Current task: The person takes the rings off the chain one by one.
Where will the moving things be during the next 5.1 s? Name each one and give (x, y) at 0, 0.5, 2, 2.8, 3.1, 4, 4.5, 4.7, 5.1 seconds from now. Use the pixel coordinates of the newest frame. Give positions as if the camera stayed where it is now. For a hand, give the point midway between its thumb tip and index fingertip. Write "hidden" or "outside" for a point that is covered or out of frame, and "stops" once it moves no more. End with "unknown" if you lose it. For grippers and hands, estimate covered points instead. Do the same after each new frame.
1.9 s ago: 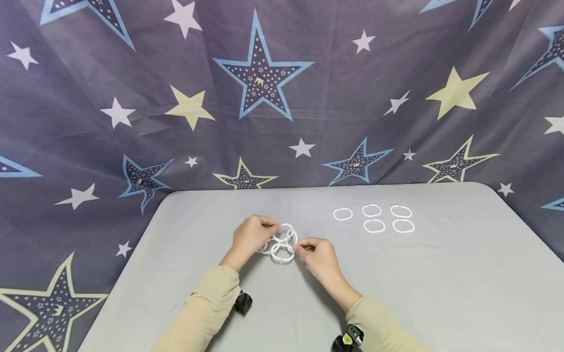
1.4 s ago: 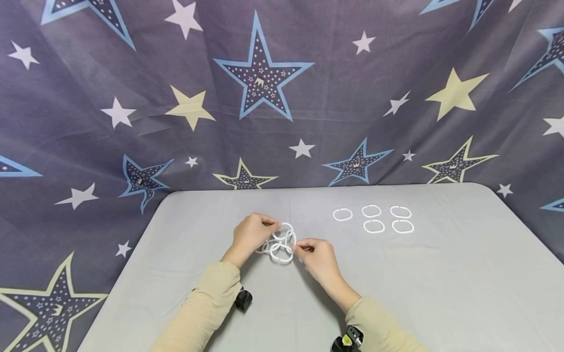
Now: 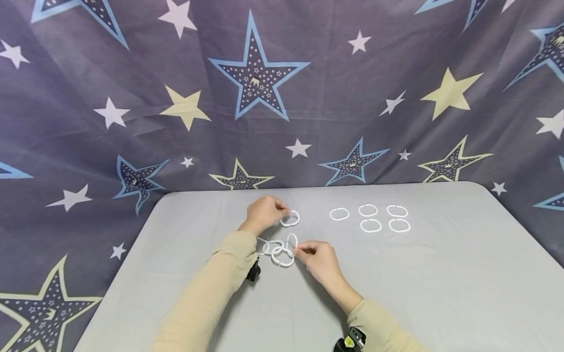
white plastic ring: (289, 218) (299, 218) (316, 216) stops
left hand: (284, 210) (295, 211) (307, 209) (286, 219) (280, 238) (269, 259) (271, 261) stops

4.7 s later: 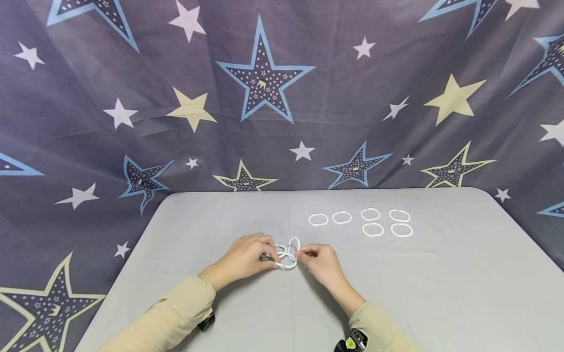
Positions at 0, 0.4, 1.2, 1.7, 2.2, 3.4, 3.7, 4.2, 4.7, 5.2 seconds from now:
white plastic ring: (294, 247) (296, 248) (298, 251) (300, 252) (301, 254) (299, 261) (300, 260) (300, 256) (294, 254) (293, 253)
right hand: (291, 253) (291, 253) (289, 255) (289, 256) (298, 253) (302, 262) (303, 261) (301, 255) (298, 254) (296, 254)

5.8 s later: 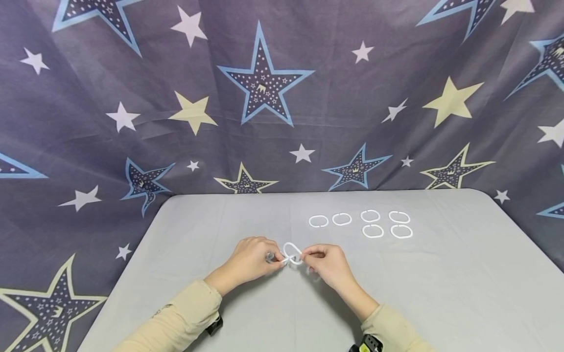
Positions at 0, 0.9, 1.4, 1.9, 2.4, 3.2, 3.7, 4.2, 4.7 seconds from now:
white plastic ring: (293, 253) (302, 247) (314, 246) (325, 243) (338, 235) (348, 235) stops
right hand: (296, 255) (306, 249) (319, 244) (329, 238) (341, 229) (348, 228) (347, 229) (346, 230) (328, 244)

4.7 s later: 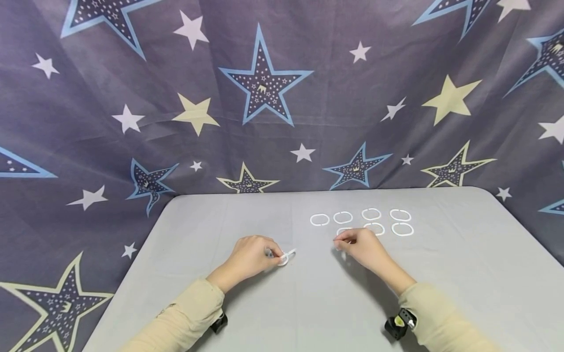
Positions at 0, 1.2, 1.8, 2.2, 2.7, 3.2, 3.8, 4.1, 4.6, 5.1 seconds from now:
white plastic ring: (287, 255) (285, 250) (284, 249) (285, 248) (281, 247) (278, 245) (277, 244) (277, 245) (273, 247) (272, 248)
left hand: (279, 258) (275, 252) (273, 252) (274, 251) (269, 245) (269, 241) (269, 236) (268, 235) (265, 239) (267, 241)
right hand: (329, 242) (286, 259) (282, 259) (281, 259) (280, 257) (284, 248) stops

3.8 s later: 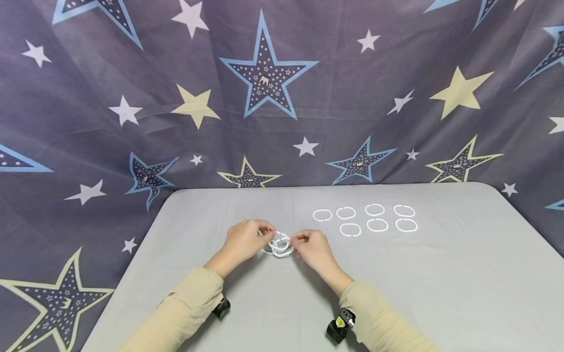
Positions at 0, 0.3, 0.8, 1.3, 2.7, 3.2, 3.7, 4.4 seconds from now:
white plastic ring: (279, 241) (279, 241) (275, 244) (273, 244) (270, 240) (279, 233) (287, 218) (295, 217)
left hand: (271, 232) (270, 231) (267, 235) (269, 237) (267, 238) (275, 223) (280, 210) (285, 211)
right hand: (287, 240) (286, 240) (285, 241) (283, 242) (284, 248) stops

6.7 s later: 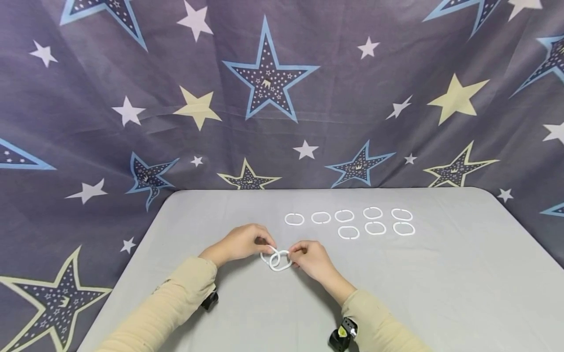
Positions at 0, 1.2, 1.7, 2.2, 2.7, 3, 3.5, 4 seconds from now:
white plastic ring: (281, 260) (283, 259) (280, 262) (284, 258) (307, 241) (319, 236) (323, 233) (323, 232)
white plastic ring: (270, 255) (273, 248) (272, 247) stops
left hand: (270, 251) (266, 243) (266, 241) stops
right hand: (284, 254) (285, 250) (282, 253) (287, 249) (311, 237) (322, 232) (326, 229) (326, 230)

